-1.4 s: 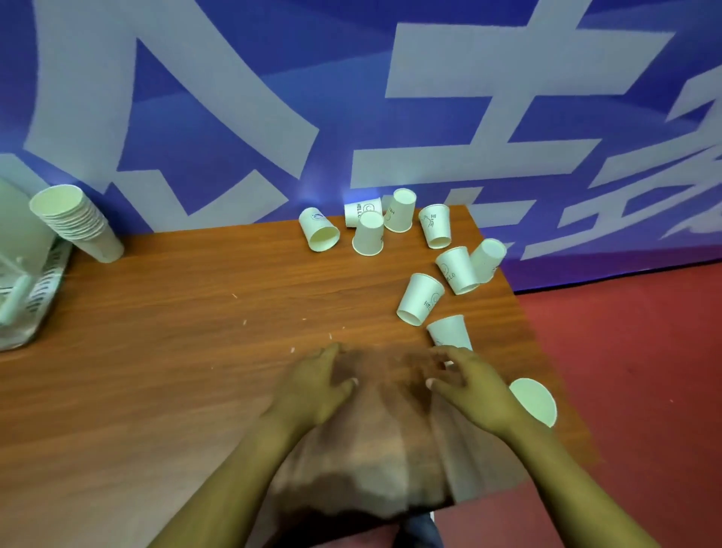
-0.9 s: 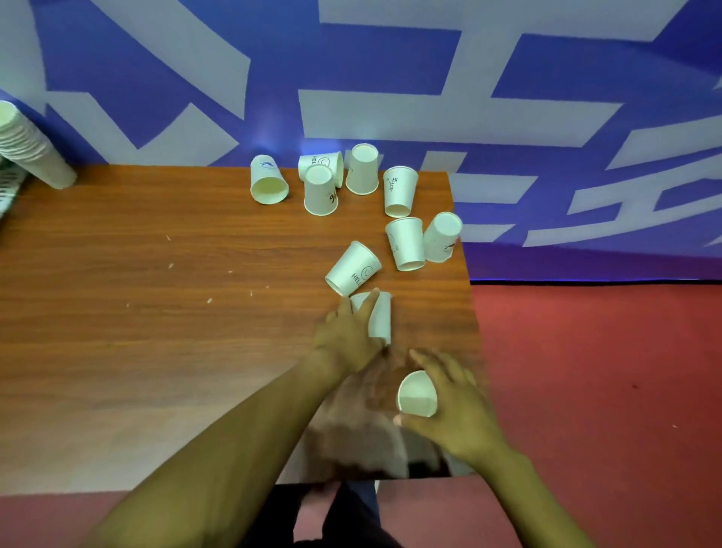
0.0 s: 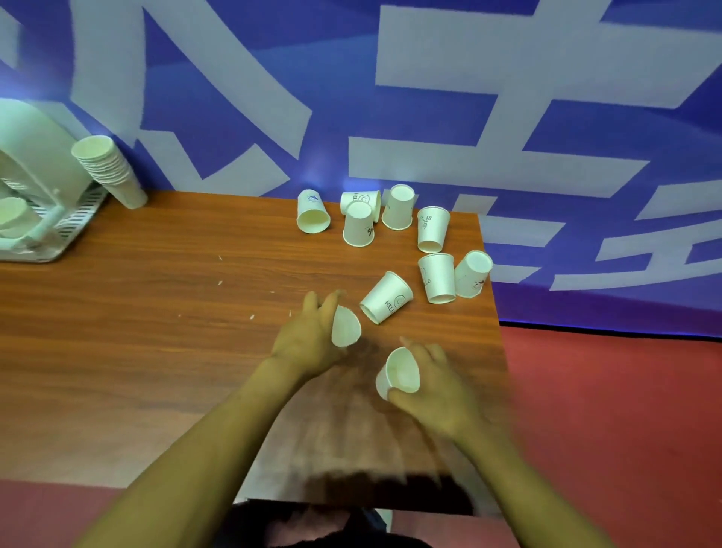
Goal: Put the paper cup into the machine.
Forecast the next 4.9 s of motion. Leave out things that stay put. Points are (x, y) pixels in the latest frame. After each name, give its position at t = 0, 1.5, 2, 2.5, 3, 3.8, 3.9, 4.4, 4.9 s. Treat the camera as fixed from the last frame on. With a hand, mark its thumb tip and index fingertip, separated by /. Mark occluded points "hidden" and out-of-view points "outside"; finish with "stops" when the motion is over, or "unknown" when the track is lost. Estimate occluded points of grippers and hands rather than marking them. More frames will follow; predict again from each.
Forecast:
white paper cup: (342, 327) outside outside outside outside hidden hidden hidden hidden
white paper cup: (398, 374) (51, 277) outside (7, 256) outside outside stops
left hand: (355, 350)/(343, 289) outside outside outside outside outside outside outside (110, 313)/(126, 291)
right hand: (387, 390)/(400, 333) (60, 275)/(97, 247) outside/(17, 229) (3, 256)/(47, 238) outside outside/(3, 208) outside/(20, 248) (63, 301)/(88, 286) (203, 300)/(213, 281)

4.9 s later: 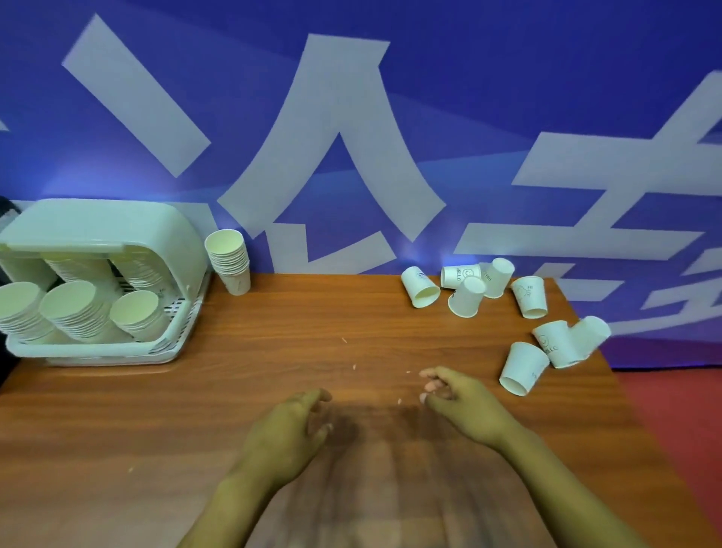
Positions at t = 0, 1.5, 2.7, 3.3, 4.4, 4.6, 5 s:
white paper cup with blue logo: (420, 287) (424, 285) (370, 329) (201, 360) (95, 291) (128, 309) (86, 298)
white paper cup: (467, 296) (467, 298) (464, 324) (296, 368) (213, 341) (219, 351) (161, 308)
left hand: (332, 422)/(334, 394) (413, 305)/(435, 286) (390, 335)/(358, 302) (205, 361)/(207, 328) (99, 304)/(102, 261) (134, 321)/(140, 283) (78, 309)/(88, 269)
right hand: (422, 397)/(417, 375) (464, 307)/(476, 289) (462, 323)/(481, 298) (281, 366)/(307, 327) (193, 333)/(221, 305) (196, 342)/(227, 313) (134, 309)/(160, 270)

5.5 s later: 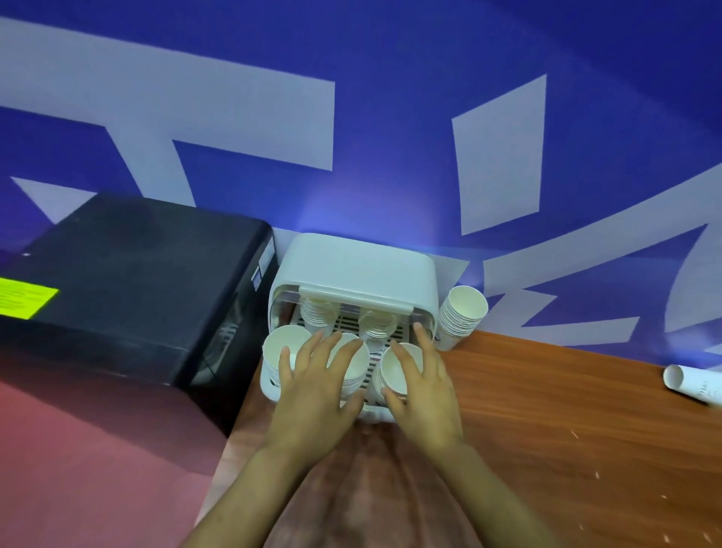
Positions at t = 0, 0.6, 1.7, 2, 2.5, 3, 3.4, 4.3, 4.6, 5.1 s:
white HELLO paper cup: outside outside outside outside outside outside outside outside (719, 545) outside
white HELLO paper cup: outside outside outside outside outside outside outside outside outside (689, 544)
left hand: (364, 381)/(360, 330) (414, 416)/(413, 362) outside outside outside outside outside outside outside/(702, 495) outside/(576, 502)
right hand: (381, 398)/(391, 347) (447, 456)/(447, 408) outside outside outside outside outside outside outside outside/(707, 496)

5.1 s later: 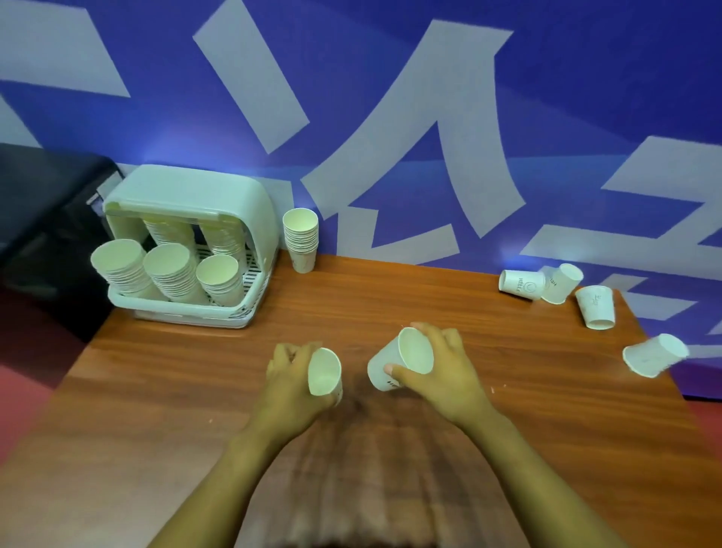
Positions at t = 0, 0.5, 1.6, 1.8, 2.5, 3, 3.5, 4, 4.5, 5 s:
white HELLO paper cup: (325, 375) (249, 284) (174, 259) (174, 259) hidden hidden hidden hidden hidden hidden
white HELLO paper cup: (400, 360) (365, 326) (207, 245) (208, 257) (219, 268) stops
white paper cup with blue logo: (654, 356) (654, 356) (654, 356) (654, 356) (654, 356) (654, 356) (654, 356) (654, 356) (645, 356) (632, 367)
left hand: (339, 394)/(323, 341) (260, 295)/(249, 249) (170, 278)/(172, 234) (156, 274)/(159, 233) (224, 288)/(228, 254) (361, 361)/(366, 336) (426, 393)/(424, 375) (521, 378)/(517, 358) (556, 322)/(546, 293) (535, 294)/(535, 264)
right hand: (389, 368)/(411, 322) (353, 329)/(374, 290) (187, 254)/(210, 213) (179, 262)/(209, 228) (263, 311)/(274, 273) (399, 379)/(400, 356) (479, 394)/(479, 372) (586, 373)/(579, 350) (667, 362)/(688, 327) (647, 368)/(660, 342)

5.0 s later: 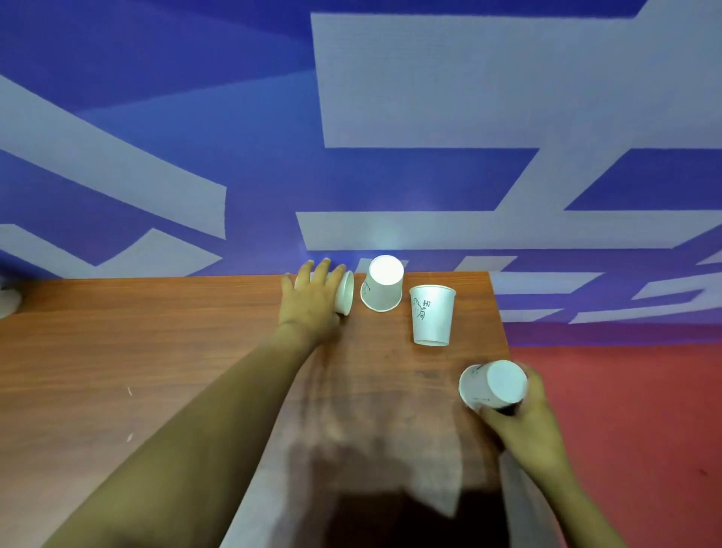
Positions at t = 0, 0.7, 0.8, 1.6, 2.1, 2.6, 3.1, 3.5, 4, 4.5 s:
white HELLO paper cup: (336, 292) (267, 379) (232, 407) outside outside outside outside outside outside outside
white paper cup with blue logo: (492, 385) (437, 392) (413, 401) (86, 531) outside outside outside outside outside outside
left hand: (336, 309)/(340, 260) (285, 406)/(252, 355) (249, 439)/(221, 365) outside outside outside outside outside outside outside
right hand: (479, 414)/(505, 369) (424, 434)/(456, 385) (393, 449)/(421, 401) outside outside outside outside outside outside outside

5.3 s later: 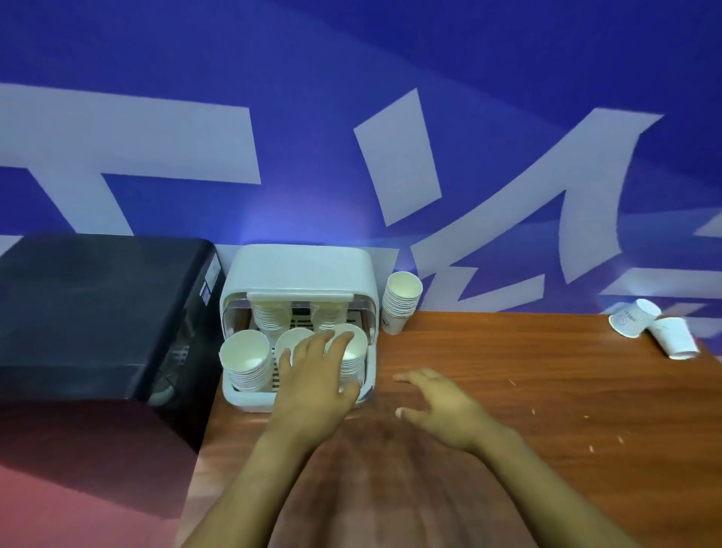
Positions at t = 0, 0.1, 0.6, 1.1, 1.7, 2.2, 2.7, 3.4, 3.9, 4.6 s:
white HELLO paper cup: (634, 318) (634, 318) (634, 318) (634, 318) (634, 318) (634, 318) (640, 318) (670, 345) (642, 380) (441, 407)
white Hi paper cup: (673, 338) (673, 338) (673, 338) (673, 338) (673, 338) (673, 338) (674, 336) (721, 353) outside (558, 419)
left hand: (359, 371)/(351, 323) (379, 387)/(372, 340) (552, 439)/(535, 387) (620, 444)/(597, 398) (661, 379)/(640, 344) (670, 328)/(657, 296) (653, 331)/(651, 305) (687, 354)/(669, 336) (680, 402)/(645, 340) (472, 423)/(429, 376)
right hand: (396, 407)/(391, 370) (418, 424)/(411, 390) (597, 471)/(575, 432) (664, 473)/(645, 445) (717, 400)/(707, 386) (712, 345)/(704, 324) (671, 335)/(677, 314) (718, 355)/outside outside (556, 435)/(547, 368)

